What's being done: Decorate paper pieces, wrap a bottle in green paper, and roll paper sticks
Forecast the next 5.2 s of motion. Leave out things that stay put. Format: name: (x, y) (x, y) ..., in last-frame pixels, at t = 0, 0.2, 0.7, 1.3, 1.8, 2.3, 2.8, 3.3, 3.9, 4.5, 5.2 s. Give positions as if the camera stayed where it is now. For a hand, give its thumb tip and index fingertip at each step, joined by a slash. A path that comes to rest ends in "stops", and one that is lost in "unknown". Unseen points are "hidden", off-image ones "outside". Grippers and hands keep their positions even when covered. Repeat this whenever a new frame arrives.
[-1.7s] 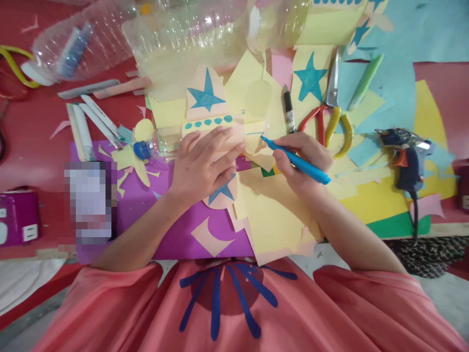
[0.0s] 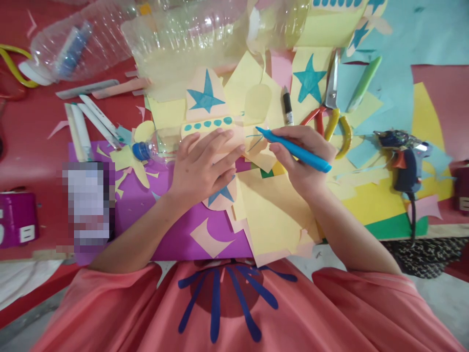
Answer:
blue marker pen: (295, 150) (292, 149) (289, 157) (285, 167) (290, 152) (295, 164) (296, 168) (286, 167) (280, 163) (278, 162) (293, 170)
right hand: (269, 145)/(268, 140) (267, 145)/(265, 138) (264, 151)/(261, 150) (259, 160)/(258, 162) (267, 147)/(264, 141) (271, 155)/(269, 157) (272, 159)/(273, 164) (261, 163)/(261, 156) (258, 160)/(255, 151) (257, 159)/(255, 153) (270, 158)/(270, 165)

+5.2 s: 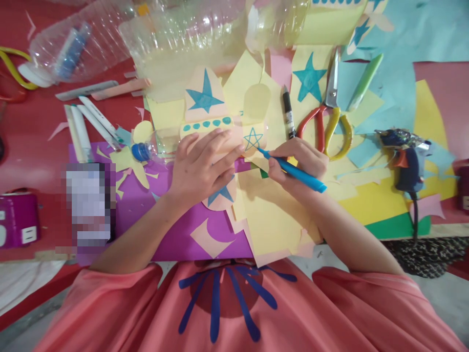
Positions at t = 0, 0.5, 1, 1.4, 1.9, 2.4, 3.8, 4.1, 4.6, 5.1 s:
blue marker pen: (292, 170) (308, 165) (298, 161) (291, 157) (292, 158) (292, 160) stops
right hand: (270, 158)/(270, 165) (285, 157)/(283, 155) (270, 156)/(271, 148) (265, 152)/(263, 146) (267, 152)/(263, 148) (266, 153)/(262, 150) (266, 154)/(261, 151) (266, 155)/(261, 154) stops

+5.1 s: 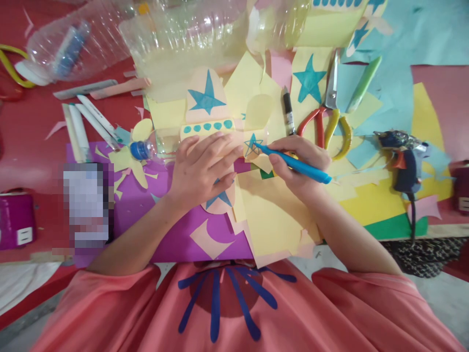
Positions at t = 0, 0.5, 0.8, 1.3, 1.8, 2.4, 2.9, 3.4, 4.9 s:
blue marker pen: (294, 163) (294, 166) (294, 163) (294, 166) (295, 164) (297, 166) (291, 170) (284, 172) (282, 172)
right hand: (267, 155)/(265, 155) (267, 155)/(265, 159) (269, 154)/(267, 154) (268, 156)/(266, 159) (272, 154)/(268, 157) (270, 156)/(269, 159) (266, 161)/(263, 163) (259, 164)/(258, 165) (258, 165)/(257, 164)

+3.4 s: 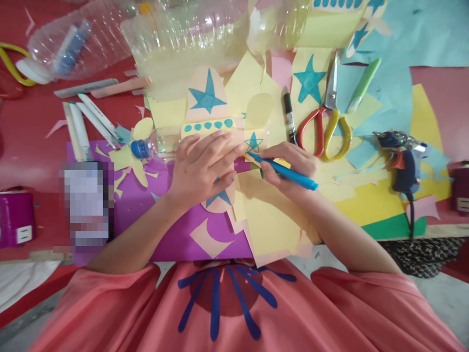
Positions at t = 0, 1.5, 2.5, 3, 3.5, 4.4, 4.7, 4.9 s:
blue marker pen: (284, 171) (282, 171) (287, 169) (287, 170) (289, 169) (295, 164) stops
right hand: (259, 163)/(258, 164) (258, 164)/(257, 164) (262, 161)/(260, 162) (262, 162)/(261, 163) (263, 160)/(261, 162) (273, 154)/(268, 154) stops

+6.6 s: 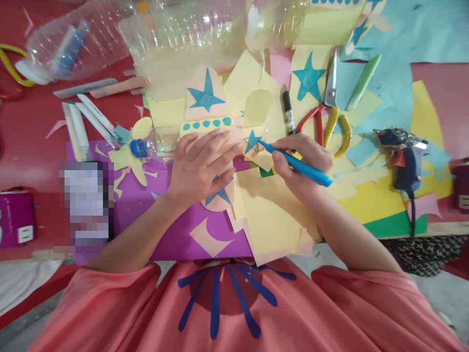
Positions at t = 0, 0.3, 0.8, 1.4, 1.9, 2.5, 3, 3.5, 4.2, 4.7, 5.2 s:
blue marker pen: (296, 163) (296, 164) (284, 163) (280, 163) (283, 164) (284, 163) (285, 165) (300, 161) (281, 163) stops
left hand: (231, 170)/(243, 148) (231, 169)/(242, 147) (232, 170)/(244, 147) (231, 170)/(244, 147) (231, 170)/(242, 146) (231, 168)/(239, 146) (231, 167)/(240, 147) (227, 168)/(237, 142) stops
right hand: (273, 152)/(269, 154) (273, 153)/(267, 154) (261, 157)/(259, 152) (257, 159)/(255, 153) (259, 159)/(256, 153) (261, 157)/(258, 151) (261, 158)/(258, 154) (276, 153)/(274, 149) (258, 158)/(255, 152) stops

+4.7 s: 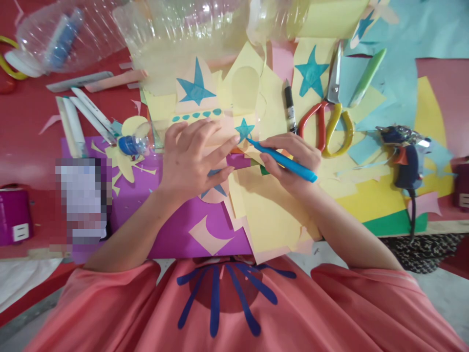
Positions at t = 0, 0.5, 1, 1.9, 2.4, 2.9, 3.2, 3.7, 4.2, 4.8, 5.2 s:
blue marker pen: (283, 160) (285, 160) (285, 159) (284, 161) (283, 161) (287, 160) (287, 160) (288, 160) (295, 137) (284, 133) (286, 125)
plastic bottle airplane with blue cap and star-decorated paper wings: (196, 138) (197, 138) (196, 138) (196, 138) (196, 138) (196, 138) (197, 138) (197, 139) (210, 142) (213, 146) (213, 136)
left hand: (232, 166)/(237, 139) (231, 168)/(238, 138) (231, 168)/(237, 139) (231, 168)/(236, 138) (230, 169)/(238, 138) (230, 167)/(239, 138) (231, 170)/(238, 138) (231, 169)/(238, 139) (239, 178)/(244, 151) (239, 186)/(248, 162) (239, 187)/(247, 168)
right hand: (260, 155)/(256, 150) (262, 154)/(258, 149) (262, 153)/(260, 149) (261, 154)/(259, 152) (262, 155)/(258, 153) (265, 153)/(262, 151) (265, 153)/(261, 151) (265, 154)/(263, 148) (265, 146)/(286, 109) (256, 157)/(271, 113) (257, 154)/(272, 112)

